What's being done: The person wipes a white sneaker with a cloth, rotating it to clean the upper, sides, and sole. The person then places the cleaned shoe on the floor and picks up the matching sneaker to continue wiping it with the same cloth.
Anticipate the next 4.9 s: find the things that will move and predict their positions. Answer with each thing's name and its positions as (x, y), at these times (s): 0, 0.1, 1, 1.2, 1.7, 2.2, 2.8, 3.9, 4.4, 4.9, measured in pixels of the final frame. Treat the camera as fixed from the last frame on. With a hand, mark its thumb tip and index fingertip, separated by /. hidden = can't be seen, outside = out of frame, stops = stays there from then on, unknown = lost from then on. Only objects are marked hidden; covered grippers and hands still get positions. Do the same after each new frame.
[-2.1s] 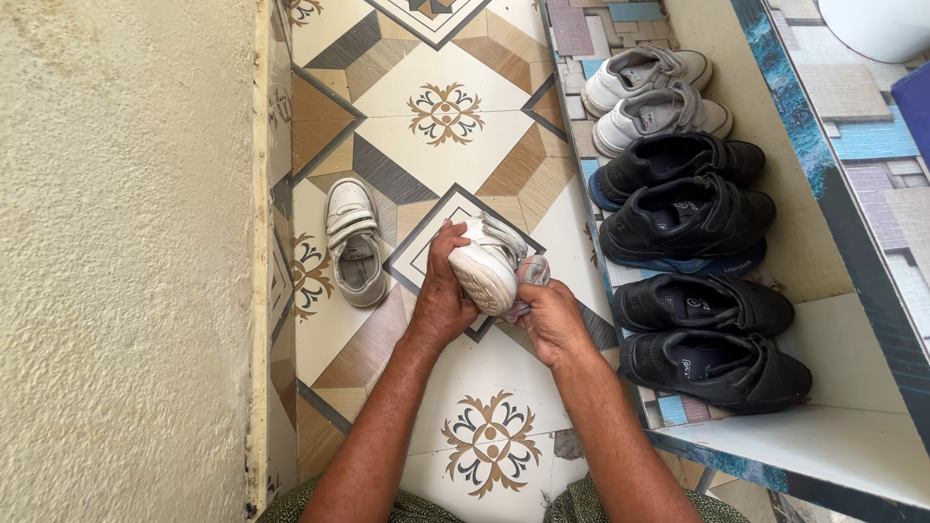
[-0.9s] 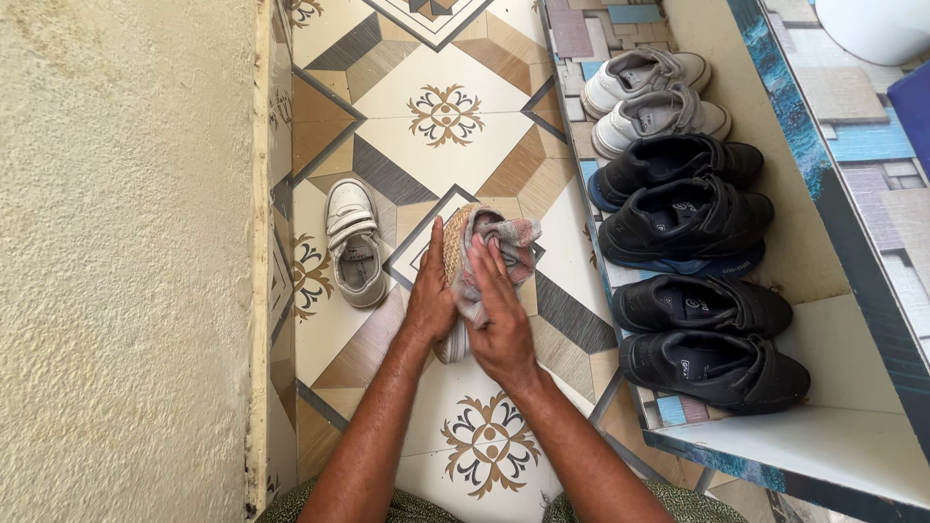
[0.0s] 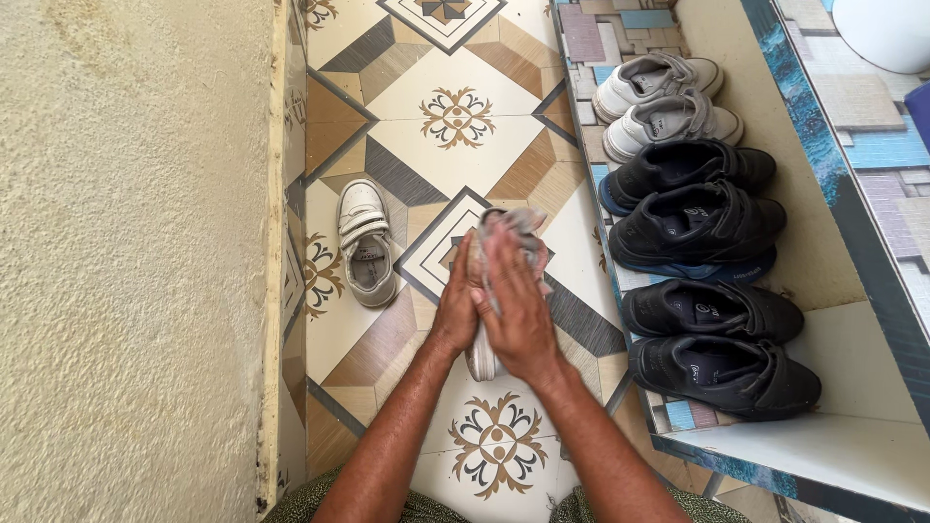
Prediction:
white velcro sneaker: (482, 312) (504, 312) (511, 309) (520, 312) (469, 273) (453, 273) (417, 261) (444, 265) (466, 265) (475, 266)
grey and pink cloth: (514, 247) (536, 244) (544, 277) (578, 282) (524, 293) (541, 249) (486, 298) (510, 314) (529, 304) (551, 257)
left hand: (485, 264)/(469, 231) (527, 294)/(494, 238) (535, 302)/(510, 236) (534, 304)/(519, 239) (409, 249)/(448, 229) (417, 246)/(403, 230) (363, 231)/(383, 212) (394, 243)/(380, 217) (468, 283)/(418, 241) (496, 300)/(447, 240)
right hand: (483, 287)/(501, 236) (533, 260)/(554, 213) (568, 242)/(559, 217) (588, 234)/(566, 229) (517, 277)/(495, 256) (557, 277)/(556, 228) (523, 312)/(496, 294) (513, 299)/(497, 293) (515, 289)/(516, 292) (545, 268)/(543, 251)

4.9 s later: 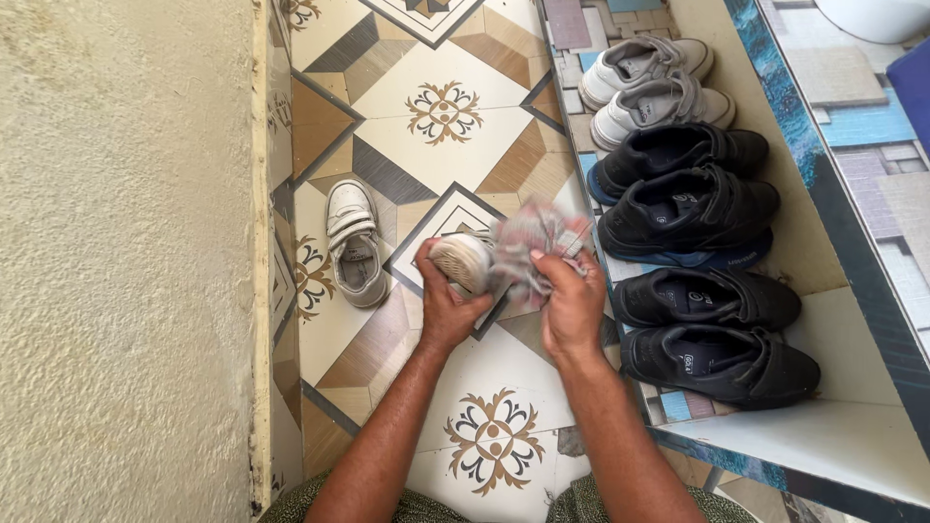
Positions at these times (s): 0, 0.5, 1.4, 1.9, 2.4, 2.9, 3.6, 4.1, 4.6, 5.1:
white velcro sneaker: (464, 261) (442, 244) (490, 317) (418, 271) (492, 304) (401, 256) (455, 250) (472, 263) (450, 251) (524, 290)
grey and pink cloth: (538, 250) (472, 269) (531, 233) (473, 283) (522, 247) (482, 279) (541, 274) (515, 291) (477, 275) (561, 249)
left hand: (486, 295)/(435, 237) (440, 259)/(426, 222) (458, 253)/(494, 269) (378, 248)/(405, 232) (464, 264)/(497, 266) (345, 250)/(372, 223) (480, 269)/(419, 236) (483, 292)/(446, 226) (483, 267)/(413, 209) (524, 328)/(509, 239)
right hand: (532, 261)/(530, 244) (484, 301)/(460, 278) (524, 267)/(511, 241) (483, 334)/(464, 294) (550, 272)/(489, 259) (480, 311)/(467, 280) (513, 269)/(517, 268) (522, 295)/(518, 263) (463, 306)/(473, 263) (604, 237)/(554, 213)

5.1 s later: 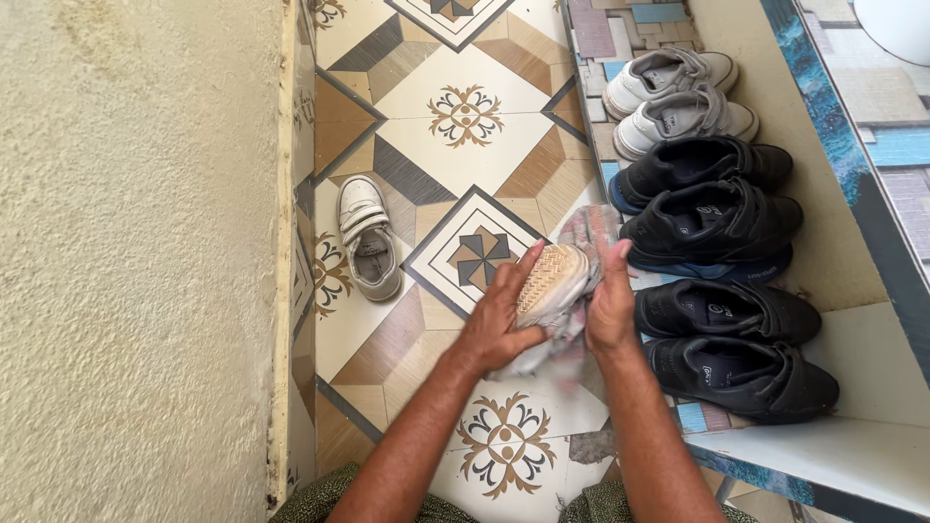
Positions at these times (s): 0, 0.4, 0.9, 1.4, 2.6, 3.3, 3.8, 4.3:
white velcro sneaker: (546, 293) (463, 234) (532, 310) (451, 257) (447, 257) (465, 284) (426, 262) (483, 298)
grey and pink cloth: (584, 254) (482, 276) (570, 244) (514, 276) (528, 269) (509, 297) (515, 301) (550, 247)
left hand: (545, 332)/(533, 242) (446, 236)/(462, 225) (547, 289)/(524, 235) (383, 226)/(435, 209) (384, 225)/(437, 210) (413, 253)/(452, 250) (366, 235)/(433, 221) (456, 243)/(504, 259)
right hand: (630, 244)/(578, 218) (434, 347)/(464, 269) (582, 243)/(577, 212) (528, 293)/(509, 264) (554, 264)/(554, 243) (513, 289)/(498, 272) (505, 329)/(509, 286) (560, 259)/(562, 230)

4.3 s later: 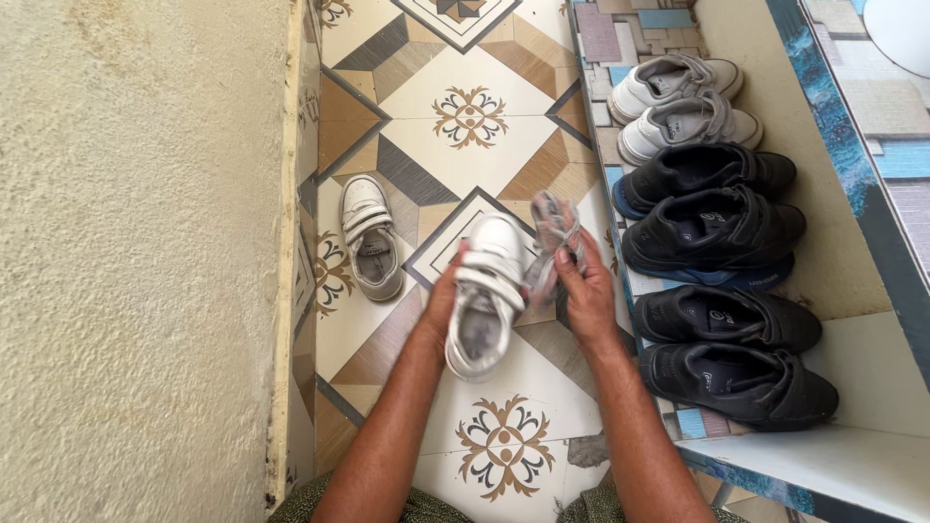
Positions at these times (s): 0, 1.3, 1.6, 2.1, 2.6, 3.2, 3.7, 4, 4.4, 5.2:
white velcro sneaker: (487, 296) (439, 261) (495, 291) (495, 289) (422, 258) (500, 255) (482, 257) (459, 249) (473, 253) (489, 267)
grey and pink cloth: (554, 247) (489, 339) (576, 236) (532, 257) (507, 293) (539, 296) (524, 248) (499, 275) (553, 249) (516, 307)
left hand: (460, 242)/(507, 258) (386, 228)/(395, 216) (474, 243)/(484, 245) (436, 242)/(493, 245) (416, 263)/(353, 247) (523, 305)/(478, 224) (513, 291)/(471, 231) (487, 281)/(432, 235) (481, 276)/(413, 214) (484, 278)/(441, 224)
right hand: (563, 259)/(565, 230) (515, 339)/(498, 334) (562, 262)/(553, 240) (534, 290)/(521, 253) (519, 282)/(504, 271) (546, 279)/(535, 273) (519, 275)/(517, 244) (508, 304)/(494, 295) (544, 269)/(539, 255) (529, 319)/(515, 310)

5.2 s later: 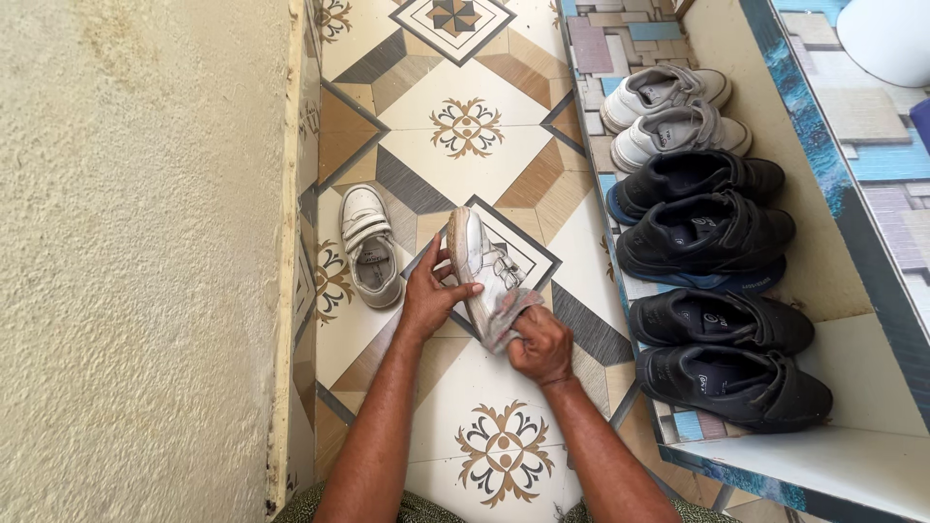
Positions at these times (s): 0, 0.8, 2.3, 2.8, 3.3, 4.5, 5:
white velcro sneaker: (484, 276) (488, 303) (482, 259) (494, 279) (488, 266) (443, 219) (454, 321)
grey and pink cloth: (511, 315) (536, 274) (523, 296) (498, 268) (514, 287) (424, 185) (417, 269)
left hand: (480, 287)/(437, 235) (455, 266)/(481, 265) (511, 285)/(455, 236) (517, 309)/(495, 256) (503, 279)/(465, 239) (463, 214)/(440, 185) (402, 291)/(440, 271)
right hand: (525, 327)/(511, 318) (539, 288)/(530, 272) (514, 280)/(515, 274) (508, 287)/(510, 250) (484, 324)/(502, 281) (423, 203)/(419, 179) (418, 259)/(418, 248)

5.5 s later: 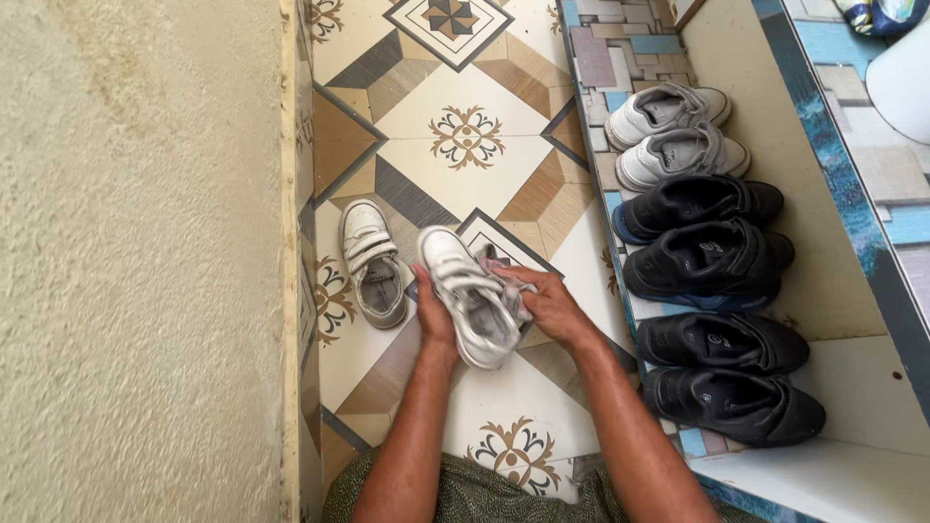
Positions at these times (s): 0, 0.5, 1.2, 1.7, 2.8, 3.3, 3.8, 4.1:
white velcro sneaker: (468, 296) (495, 301) (482, 271) (446, 238) (455, 260) (492, 254) (479, 250) (481, 248)
grey and pink cloth: (509, 286) (503, 232) (509, 182) (467, 255) (527, 302) (538, 285) (520, 242) (529, 304)
left hand: (411, 265)/(463, 253) (450, 253)/(503, 253) (453, 245)/(454, 221) (425, 239)/(459, 217) (398, 244)/(429, 224) (508, 282)/(461, 237) (504, 277)/(455, 232) (490, 266)/(429, 231)
right hand: (503, 292)/(488, 267) (508, 239)/(494, 214) (509, 204)/(500, 178) (475, 325)/(472, 294) (525, 319)/(513, 295) (540, 274)/(537, 271) (502, 272)/(499, 251) (535, 310)/(528, 296)

